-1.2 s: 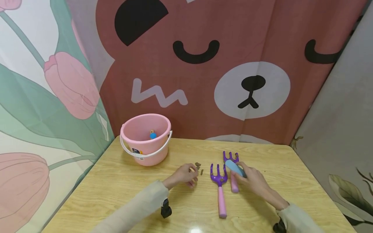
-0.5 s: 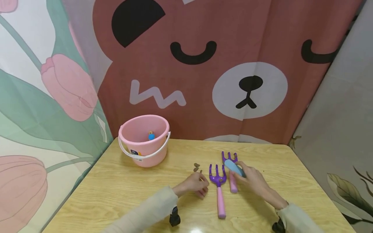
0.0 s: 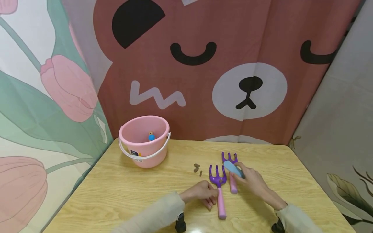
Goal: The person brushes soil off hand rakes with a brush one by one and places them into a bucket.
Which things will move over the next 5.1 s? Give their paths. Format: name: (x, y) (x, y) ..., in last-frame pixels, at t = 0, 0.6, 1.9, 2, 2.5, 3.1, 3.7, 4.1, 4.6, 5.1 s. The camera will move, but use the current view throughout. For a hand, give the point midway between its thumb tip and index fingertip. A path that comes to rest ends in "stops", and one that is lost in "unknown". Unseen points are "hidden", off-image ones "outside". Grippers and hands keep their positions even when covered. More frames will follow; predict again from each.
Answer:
light blue brush: (234, 169) (234, 170) (233, 170) (233, 170) (233, 170) (231, 171) (230, 171) (230, 171) (226, 172) (223, 168)
purple hand rake with pink handle: (220, 189) (219, 189) (218, 188) (218, 187) (214, 186) (210, 185) (208, 184) (207, 183) stops
left hand: (218, 197) (221, 201) (221, 202) (220, 201) (216, 194) (213, 193) (211, 191) (211, 192) (210, 190) (209, 190)
right hand: (234, 170) (233, 171) (233, 171) (233, 171) (232, 171) (232, 172) (231, 172) (231, 173) (226, 172) (226, 172)

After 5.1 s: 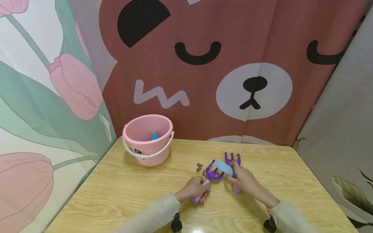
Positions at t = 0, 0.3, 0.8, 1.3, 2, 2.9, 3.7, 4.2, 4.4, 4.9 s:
right hand: (228, 171) (223, 170) (221, 170) (222, 168) (226, 167) (227, 167) (227, 168) (229, 168) (230, 166) (230, 164)

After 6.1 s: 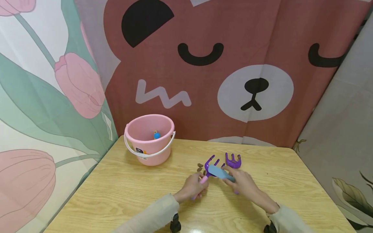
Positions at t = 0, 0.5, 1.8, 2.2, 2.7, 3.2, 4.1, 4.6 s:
light blue brush: (220, 173) (226, 170) (227, 170) (227, 171) (227, 172) (226, 172) (226, 171) (224, 162)
purple hand rake with pink handle: (206, 177) (203, 176) (200, 174) (198, 172) (199, 172) (199, 173) stops
left hand: (209, 183) (207, 181) (204, 179) (202, 175) (205, 177) (205, 177) (205, 176) (206, 179)
right hand: (225, 175) (229, 172) (230, 171) (231, 173) (231, 174) (231, 174) (231, 172) (228, 164)

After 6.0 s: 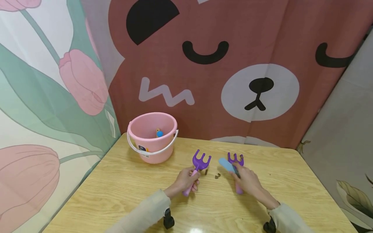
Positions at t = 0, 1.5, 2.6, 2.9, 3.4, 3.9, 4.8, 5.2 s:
purple hand rake with pink handle: (195, 172) (187, 150) (171, 130) (165, 128) (157, 127) (154, 126) (156, 133) (154, 135)
left hand: (202, 175) (192, 151) (174, 130) (167, 128) (159, 128) (155, 127) (157, 130) (159, 131)

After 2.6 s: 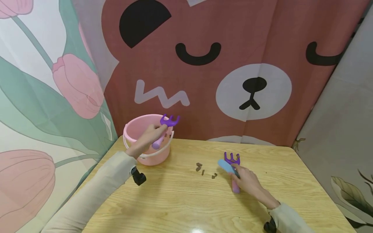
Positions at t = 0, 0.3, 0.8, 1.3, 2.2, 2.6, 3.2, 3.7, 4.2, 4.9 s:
purple hand rake with pink handle: (164, 131) (158, 129) (151, 128) (148, 128) (150, 134) (148, 136) stops
left hand: (168, 131) (161, 129) (154, 129) (149, 129) (153, 132) (154, 133) (149, 131) (149, 123) (153, 120) (162, 124)

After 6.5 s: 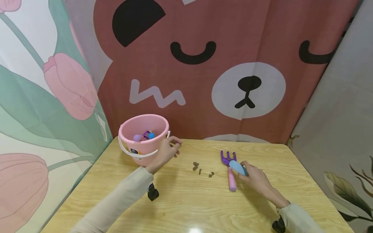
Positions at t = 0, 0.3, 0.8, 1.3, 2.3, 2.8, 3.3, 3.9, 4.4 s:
light blue brush: (238, 168) (240, 169) (243, 168) stops
left hand: (183, 144) (189, 153) (195, 161) (204, 168) (224, 178) (228, 180) (230, 179) (231, 181) (231, 183)

